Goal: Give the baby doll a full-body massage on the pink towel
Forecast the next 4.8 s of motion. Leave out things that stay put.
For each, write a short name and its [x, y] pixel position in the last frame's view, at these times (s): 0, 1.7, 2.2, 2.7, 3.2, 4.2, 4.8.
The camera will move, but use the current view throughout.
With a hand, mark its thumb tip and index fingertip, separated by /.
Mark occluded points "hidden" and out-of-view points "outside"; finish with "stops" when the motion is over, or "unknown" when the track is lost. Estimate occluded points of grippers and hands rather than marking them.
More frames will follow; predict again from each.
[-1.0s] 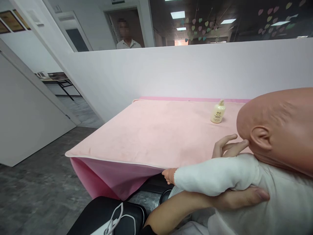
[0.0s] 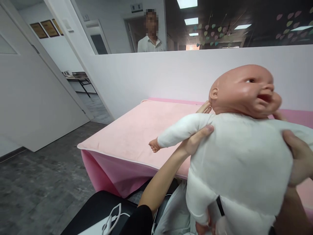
baby doll with white cloth body: [241, 166] [202, 135] [201, 136] [201, 134] [198, 132] [200, 135] [199, 136]
left hand: [211, 126]/[214, 114] [193, 120]/[196, 121] [193, 124]/[196, 127] [192, 127]/[189, 130] [190, 126]/[185, 132] [194, 127]/[193, 131] [195, 111]/[190, 106]

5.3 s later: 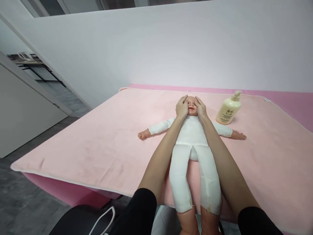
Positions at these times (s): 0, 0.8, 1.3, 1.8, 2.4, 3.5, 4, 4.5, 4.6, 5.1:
left hand: [186, 100]/[188, 95] [185, 101]/[187, 95] [190, 100]/[188, 97] [183, 101]/[187, 97] [183, 102]/[187, 97] [190, 113]/[186, 102] [189, 113]/[186, 103] [185, 111]/[186, 102] [186, 110]/[185, 102] [187, 111]/[182, 102]
right hand: [195, 101]/[194, 97] [198, 103]/[196, 97] [194, 101]/[195, 98] [197, 102]/[195, 97] [197, 102]/[195, 97] [189, 113]/[196, 102] [189, 113]/[196, 103] [198, 108]/[197, 105] [196, 108]/[198, 103] [191, 113]/[196, 104]

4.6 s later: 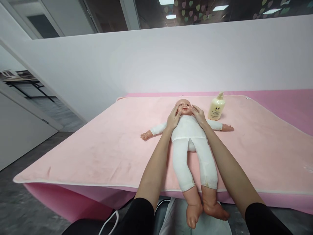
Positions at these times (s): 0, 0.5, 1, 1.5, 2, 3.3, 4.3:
left hand: [181, 111]/[180, 104] [182, 112]/[177, 105] [183, 111]/[177, 105] [181, 111]/[177, 105] [186, 113]/[178, 105] [174, 116]/[177, 111] [202, 94]/[213, 94]
right hand: [190, 108]/[191, 105] [186, 112]/[189, 105] [188, 109]/[189, 105] [188, 111]/[189, 105] [185, 113]/[189, 106] [194, 115]/[194, 109] [220, 100]/[218, 90]

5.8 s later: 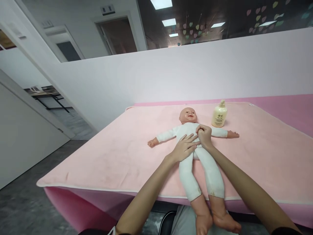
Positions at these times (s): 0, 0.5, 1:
left hand: [196, 148]/[202, 146] [190, 133]/[191, 127] [178, 134]/[182, 130]
right hand: [199, 132]/[196, 135] [197, 138]/[197, 141] [185, 140]/[182, 134]

